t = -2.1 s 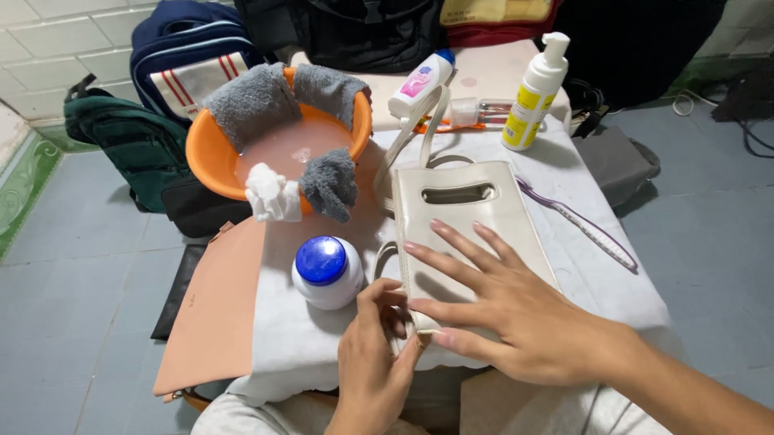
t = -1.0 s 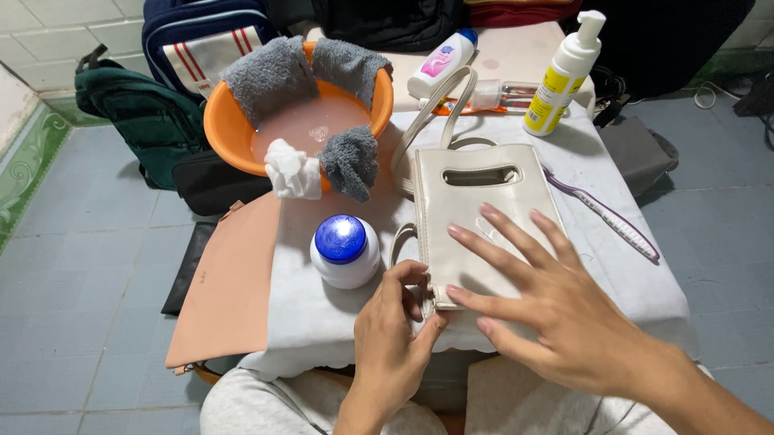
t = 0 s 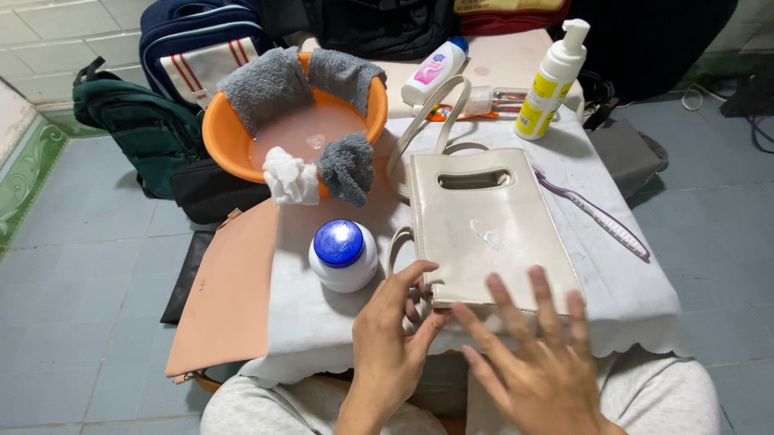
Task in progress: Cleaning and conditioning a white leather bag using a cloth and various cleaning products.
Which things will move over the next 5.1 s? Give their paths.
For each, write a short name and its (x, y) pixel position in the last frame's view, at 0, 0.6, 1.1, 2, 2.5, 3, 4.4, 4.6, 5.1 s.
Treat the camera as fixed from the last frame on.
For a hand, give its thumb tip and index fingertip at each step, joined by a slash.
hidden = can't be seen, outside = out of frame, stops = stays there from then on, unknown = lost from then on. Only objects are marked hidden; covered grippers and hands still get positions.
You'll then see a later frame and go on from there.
left hand: (444, 322)/(434, 267) (436, 327)/(422, 261) (433, 321)/(416, 251) (435, 316)/(395, 238) (439, 326)/(446, 292) stops
right hand: (463, 359)/(454, 308) (469, 331)/(452, 302) (457, 318)/(467, 318) (433, 308)/(410, 275) (438, 261)/(415, 227) (522, 252)/(491, 215) (448, 221)/(436, 181) (438, 251)/(411, 213) (433, 176)/(426, 155)

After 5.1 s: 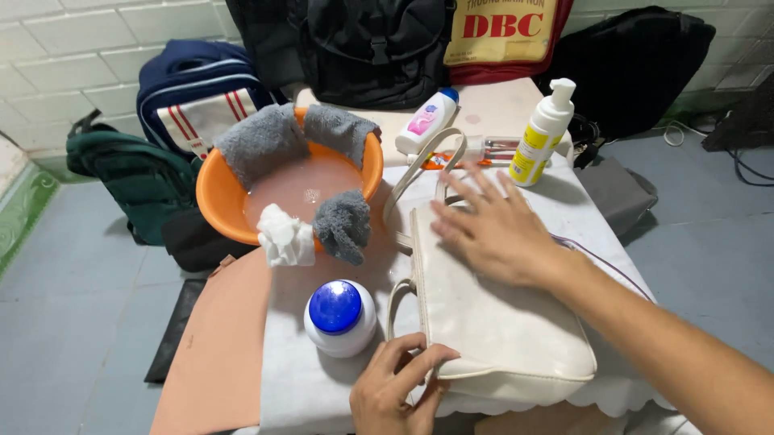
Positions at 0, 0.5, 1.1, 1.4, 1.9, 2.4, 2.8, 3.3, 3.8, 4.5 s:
left hand: (442, 384)/(455, 356) (448, 383)/(456, 355) (445, 385)/(455, 355) (449, 381)/(455, 355) (446, 386)/(456, 356) (450, 385)/(457, 358) (449, 389)/(459, 359) (452, 383)/(458, 359) (449, 384)/(457, 354) (451, 383)/(440, 352)
right hand: (440, 229)/(431, 205) (442, 224)/(428, 219) (453, 318)/(422, 302) (459, 257)/(438, 234) (489, 327)/(463, 288) (499, 303)/(486, 255) (546, 230)/(539, 187) (461, 238)/(470, 210) (539, 305)/(511, 272) (541, 330)/(477, 332)

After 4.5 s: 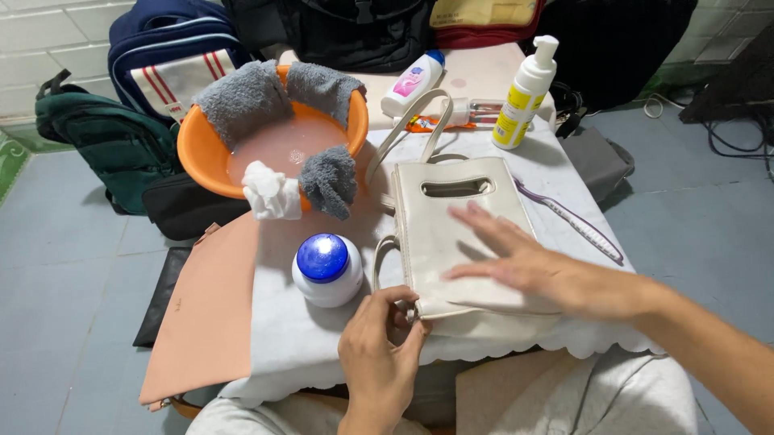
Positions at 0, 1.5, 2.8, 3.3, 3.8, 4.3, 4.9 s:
left hand: (425, 325)/(414, 297) (447, 380)/(435, 354) (443, 315)/(431, 296) stops

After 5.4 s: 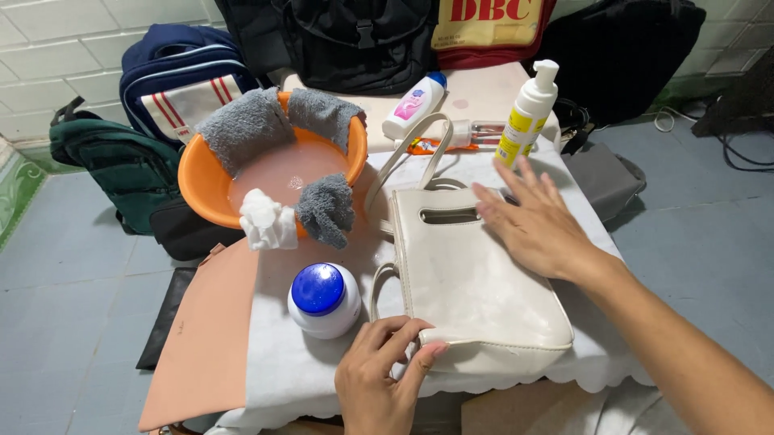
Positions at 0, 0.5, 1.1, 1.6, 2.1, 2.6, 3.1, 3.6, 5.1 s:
white leather handbag: (473, 275) (465, 271) (461, 267) (463, 265) (460, 267) (461, 271) (464, 269) (463, 273) (470, 267)
left hand: (443, 344)/(431, 330) (440, 344)/(427, 328) (437, 345)/(425, 327) (439, 345)/(425, 325) (437, 343)/(425, 326) (438, 345)/(425, 329) (440, 350)/(426, 332) (437, 350)/(424, 331) (444, 354)/(386, 285)
right hand: (481, 210)/(471, 191) (419, 219)/(414, 194) (396, 251)/(379, 228) (403, 283)/(383, 263) (456, 318)/(419, 289) (485, 303)/(462, 249) (457, 344)/(413, 308) (392, 271)/(384, 218) (444, 351)/(406, 310)

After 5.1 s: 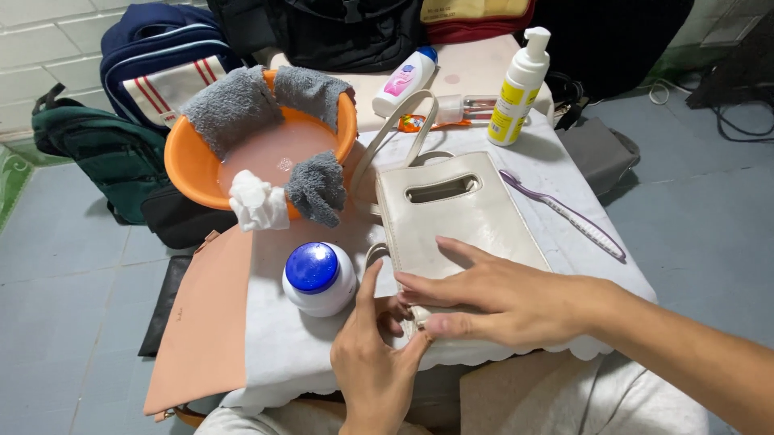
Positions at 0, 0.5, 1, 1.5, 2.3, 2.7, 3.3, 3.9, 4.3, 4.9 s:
white leather handbag: (462, 242) (473, 248) (473, 250) (473, 251) (474, 256) (473, 254) (472, 256) (474, 249) stops
left hand: (438, 328)/(379, 262) (445, 329)/(394, 266) (434, 336)/(425, 302) stops
right hand: (435, 322)/(398, 285) (484, 344)/(444, 309) (501, 310)/(468, 270) (481, 327)/(445, 280) (526, 268)/(500, 222) (602, 309)/(536, 322) (526, 315)/(496, 244) (451, 323)/(419, 274) (469, 310)/(438, 266) (572, 350)/(547, 304)

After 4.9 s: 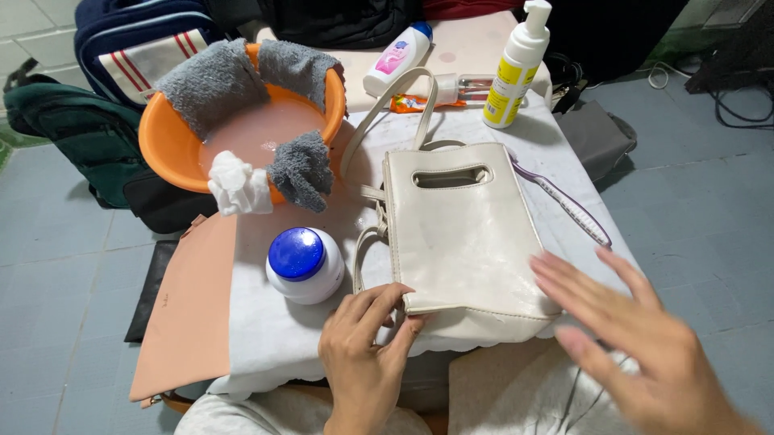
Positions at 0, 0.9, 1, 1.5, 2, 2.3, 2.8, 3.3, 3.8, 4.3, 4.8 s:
white leather handbag: (467, 238) (465, 237) (465, 238) (463, 238) (465, 237) (463, 238) (459, 234) (469, 244) (471, 248) (455, 233) (453, 230)
left hand: (418, 324)/(409, 292) (425, 333)/(410, 292) (430, 329)/(411, 292) (421, 331)/(351, 253) (425, 326)/(352, 250) (426, 330)/(379, 248) (427, 329)/(422, 283) (429, 330)/(428, 299) (427, 325)/(427, 300) (413, 319)/(416, 285) (418, 316)/(418, 286)
right hand: (561, 340)/(537, 292) (418, 311)/(400, 255) (406, 284)/(394, 224) (459, 322)/(418, 297) (472, 361)/(435, 307) (512, 341)/(485, 286) (422, 278)/(402, 223) (392, 207)/(387, 172) (434, 202)/(433, 167) (422, 204)/(420, 161) (508, 249)/(493, 207)

